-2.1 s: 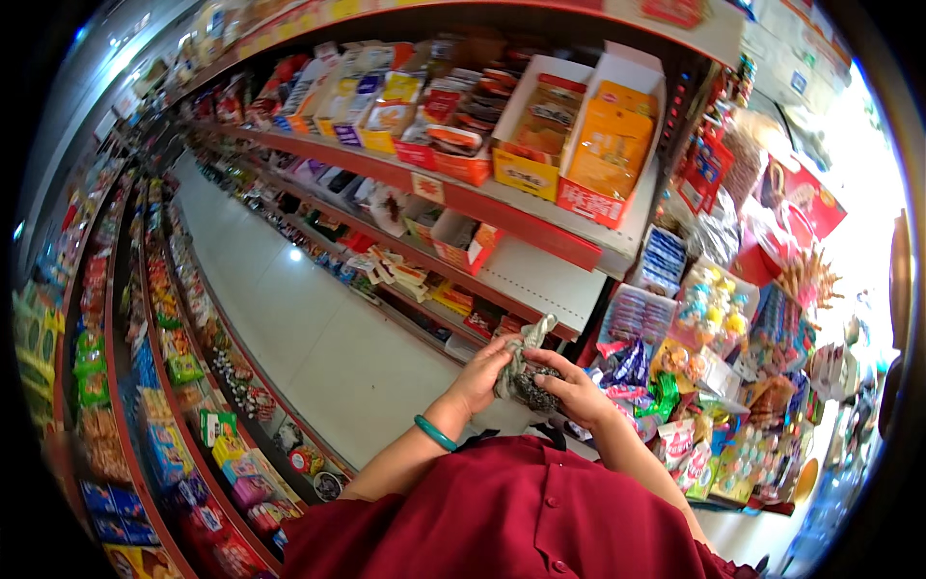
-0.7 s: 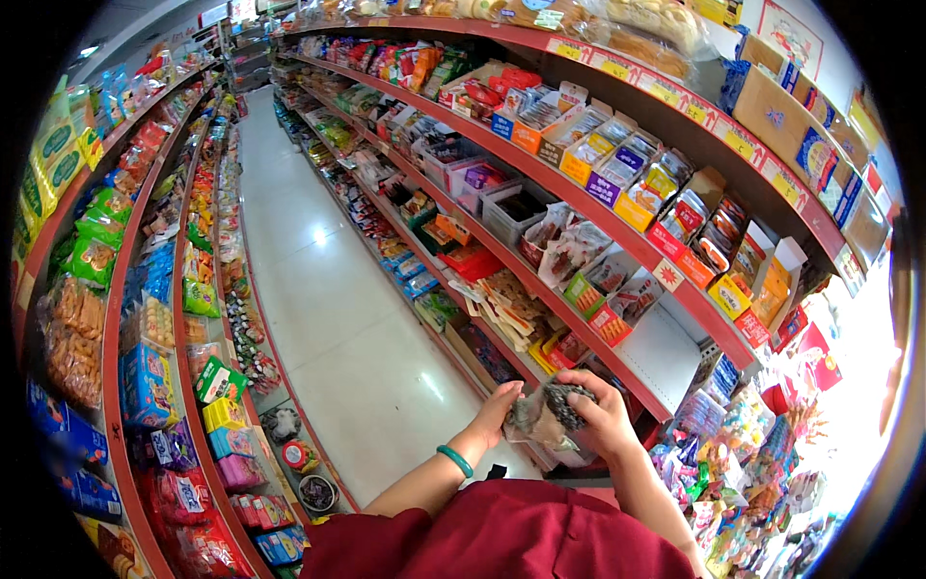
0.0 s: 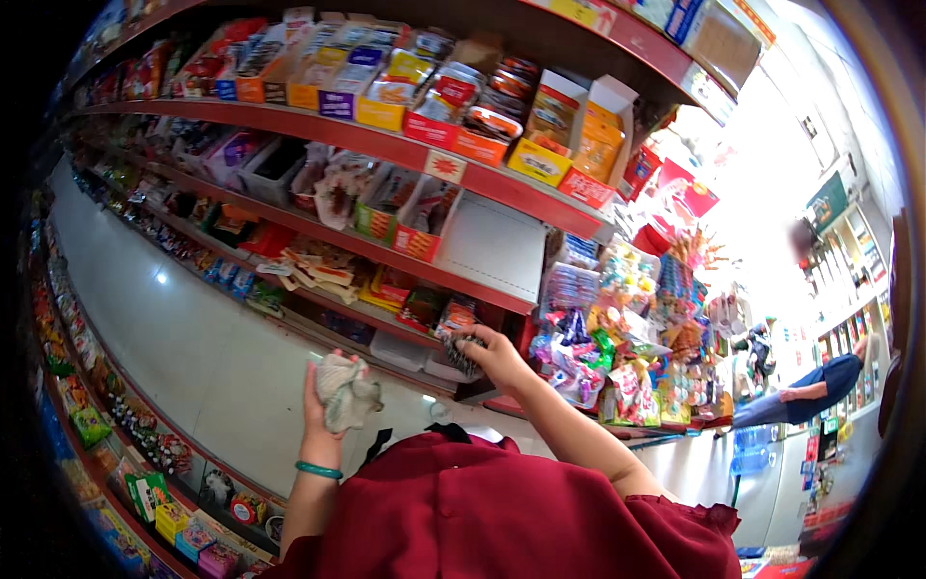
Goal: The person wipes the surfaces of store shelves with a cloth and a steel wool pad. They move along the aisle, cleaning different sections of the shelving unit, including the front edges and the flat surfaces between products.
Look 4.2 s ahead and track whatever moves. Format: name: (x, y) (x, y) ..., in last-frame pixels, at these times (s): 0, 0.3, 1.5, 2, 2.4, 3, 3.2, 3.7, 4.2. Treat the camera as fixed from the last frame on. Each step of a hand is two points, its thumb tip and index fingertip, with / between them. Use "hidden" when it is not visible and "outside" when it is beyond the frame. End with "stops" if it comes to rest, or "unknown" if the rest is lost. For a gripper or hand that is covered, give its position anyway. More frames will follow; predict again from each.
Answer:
grey striped cloth: (346, 392) (340, 410) (351, 436) (361, 443) (368, 442) (382, 443) (386, 449) (399, 457) (397, 458)
steel wool pad: (463, 349) (534, 303) (500, 285) (489, 281) (463, 274) (530, 250) (513, 262) (540, 240) (527, 223)
left hand: (303, 363)/(337, 353) (297, 384)/(325, 371) (311, 417)/(330, 402) (321, 423)/(339, 410) (331, 421)/(348, 411) (350, 428)/(366, 417) (352, 433)/(369, 423) (367, 444)/(383, 435) (367, 445)/(382, 436)
right hand: (459, 345)/(454, 336) (533, 294)/(535, 289) (503, 288)/(501, 278) (490, 284)/(487, 272) (471, 277)/(467, 266) (530, 246)/(533, 238) (514, 263)/(513, 252) (536, 238)/(539, 230) (526, 214)/(531, 212)

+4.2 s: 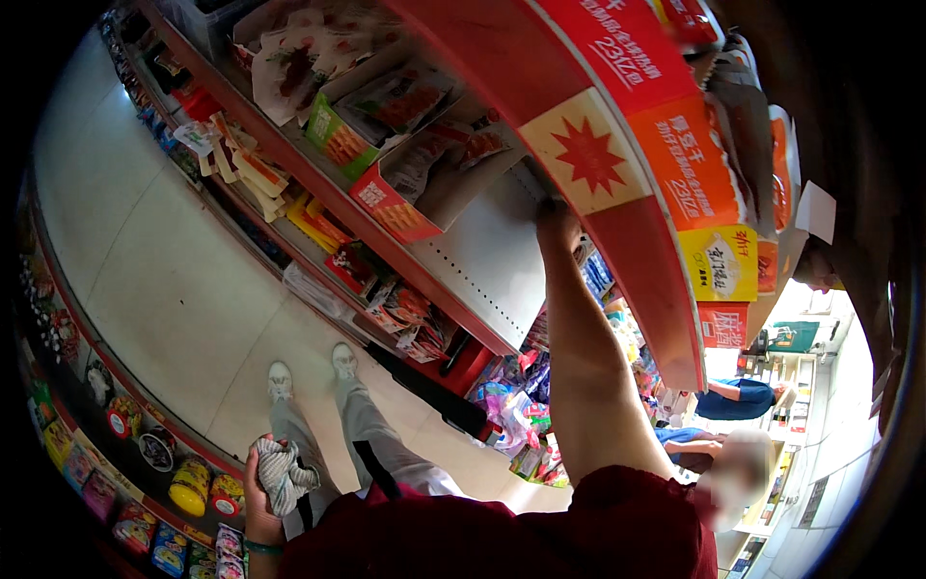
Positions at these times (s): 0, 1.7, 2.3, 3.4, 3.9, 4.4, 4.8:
steel wool pad: (547, 211) hidden hidden (490, 206) (564, 225) (480, 257) (450, 278)
right hand: (552, 201)/(558, 201) (533, 191)/(533, 187) (512, 169)/(518, 158) (493, 202)/(494, 190) (571, 219)/(573, 217) (495, 270)/(492, 251) (457, 293)/(446, 278)

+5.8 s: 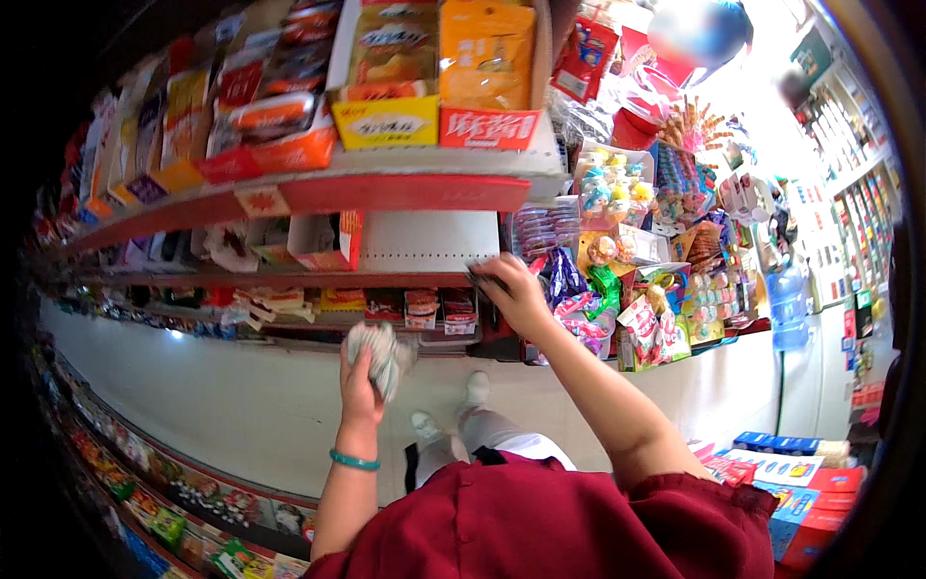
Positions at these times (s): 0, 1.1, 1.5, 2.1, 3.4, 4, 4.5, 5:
grey striped cloth: (380, 358) hidden hidden (395, 188) (434, 253) (475, 260) (480, 263) (484, 265)
steel wool pad: (482, 278) (606, 405) (598, 400) (591, 424) (610, 404) (603, 390) (597, 389) (593, 393)
left hand: (365, 347)/(365, 329) (427, 246)/(421, 227) (410, 236)/(410, 222) (411, 193)/(408, 177) (428, 267)/(441, 250) (466, 269)/(479, 261) (468, 267)/(481, 261) (474, 272)/(482, 265)
right hand: (484, 288)/(476, 272) (604, 406)/(609, 394) (596, 405)/(601, 391) (590, 429)/(597, 416) (607, 408)/(613, 393) (603, 393)/(608, 379) (595, 392)/(600, 379) (591, 397)/(596, 383)

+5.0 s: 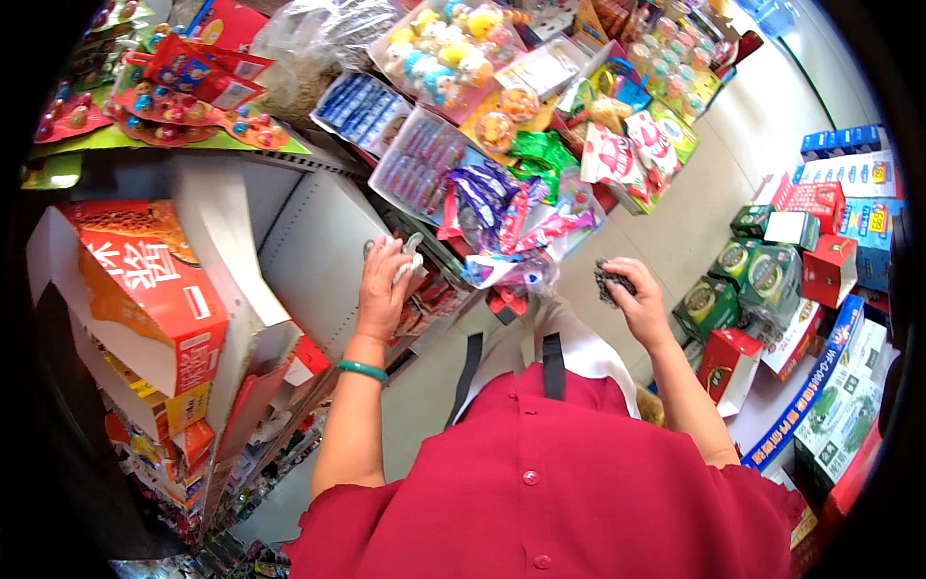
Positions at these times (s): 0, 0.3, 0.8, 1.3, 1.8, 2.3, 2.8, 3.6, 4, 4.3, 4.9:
grey striped cloth: (407, 259) (331, 271) (366, 251) (384, 264) (364, 278) (346, 292) (345, 295) (343, 298) (308, 214) (367, 207) (369, 289)
steel wool pad: (612, 284) (620, 293) (623, 297) (537, 273) (366, 218) (352, 208) (361, 224) (328, 237) (467, 280) (503, 294) (527, 301)
left hand: (405, 273)/(405, 262) (333, 277)/(328, 266) (366, 257)/(365, 237) (388, 278)/(388, 256) (364, 311)/(355, 296) (360, 308)/(349, 292) unknown
right hand: (613, 288)/(608, 270) (621, 297)/(617, 280) (624, 303)/(620, 285) (539, 283)/(527, 262) (377, 222)/(364, 218) (369, 212)/(359, 213) (373, 226)/(365, 229) (343, 245)/(340, 247) (470, 285)/(458, 267) (508, 296)/(495, 279) (531, 306)/(518, 289)

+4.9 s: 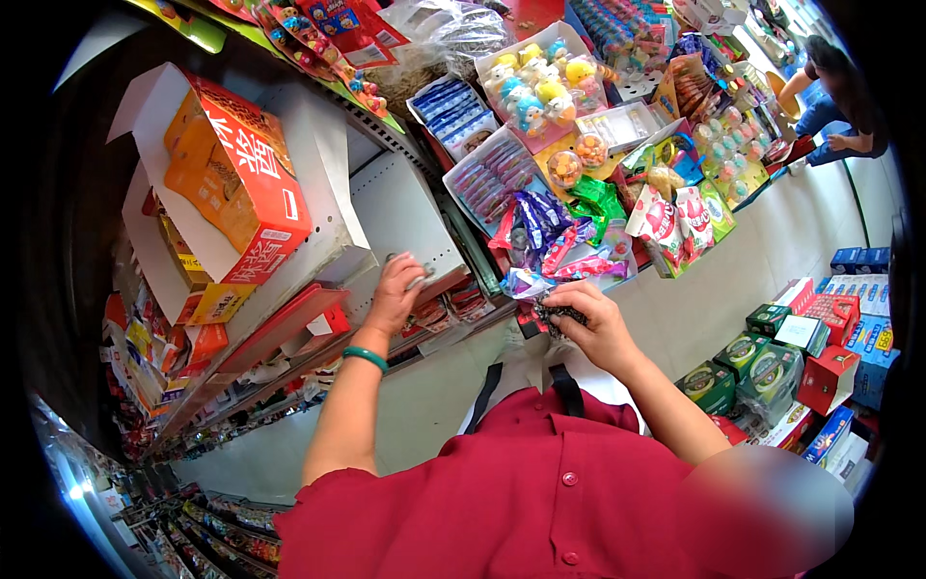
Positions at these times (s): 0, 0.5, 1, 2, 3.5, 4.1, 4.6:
grey striped cloth: (411, 271) (401, 274) (384, 279) hidden (524, 433) (523, 413) (487, 388)
steel wool pad: (556, 317) (573, 321) (577, 332) (588, 420) (569, 445) (571, 455) (481, 437)
left hand: (420, 284)/(421, 274) (409, 275)/(404, 270) (394, 281)/(388, 274) (401, 227)/(397, 212) (522, 424)/(524, 395) (482, 365)/(511, 354) (437, 360)/(487, 348)
right hand: (557, 323)/(551, 304) (576, 327)/(570, 309) (573, 340)/(567, 323) (583, 422)/(588, 408) (563, 454)/(557, 409) (563, 455)/(558, 436) (486, 446)/(466, 418)

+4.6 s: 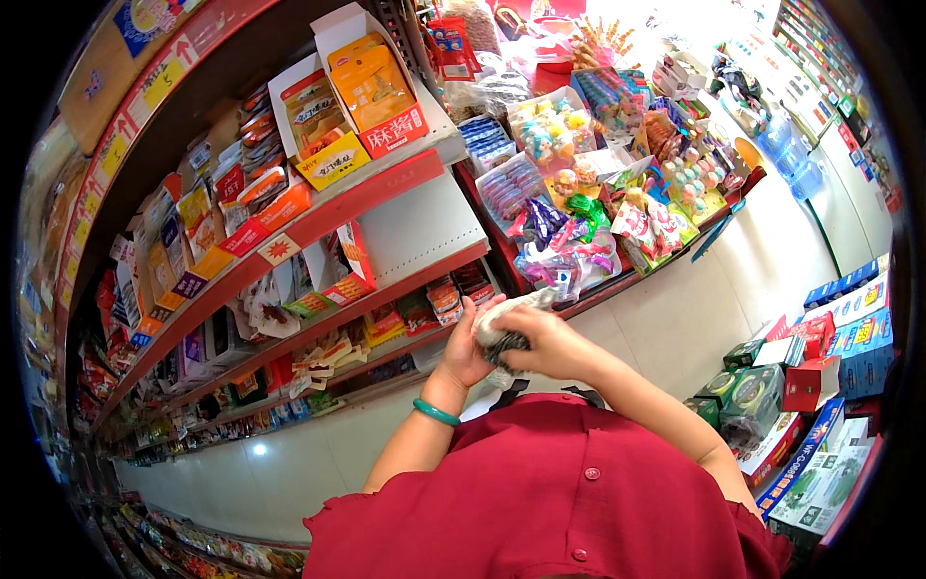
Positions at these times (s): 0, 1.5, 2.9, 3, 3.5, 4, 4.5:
grey striped cloth: (509, 314) (441, 190) (454, 224) (462, 226) (398, 249) (385, 194) (449, 210)
steel wool pad: (506, 349) (593, 382) (612, 408) (612, 406) (608, 393) (613, 407) (612, 347)
left hand: (465, 297)/(505, 297) (466, 218)/(461, 194) (460, 247)/(469, 232) (469, 242)/(478, 232) (403, 269)/(405, 254) (403, 197)/(386, 189) (449, 239)/(455, 223)
right hand: (510, 359)/(494, 328) (592, 381)/(597, 362) (611, 404)/(616, 387) (610, 404)/(614, 387) (607, 390)/(611, 373) (611, 404)/(615, 388) (618, 345)/(616, 331)

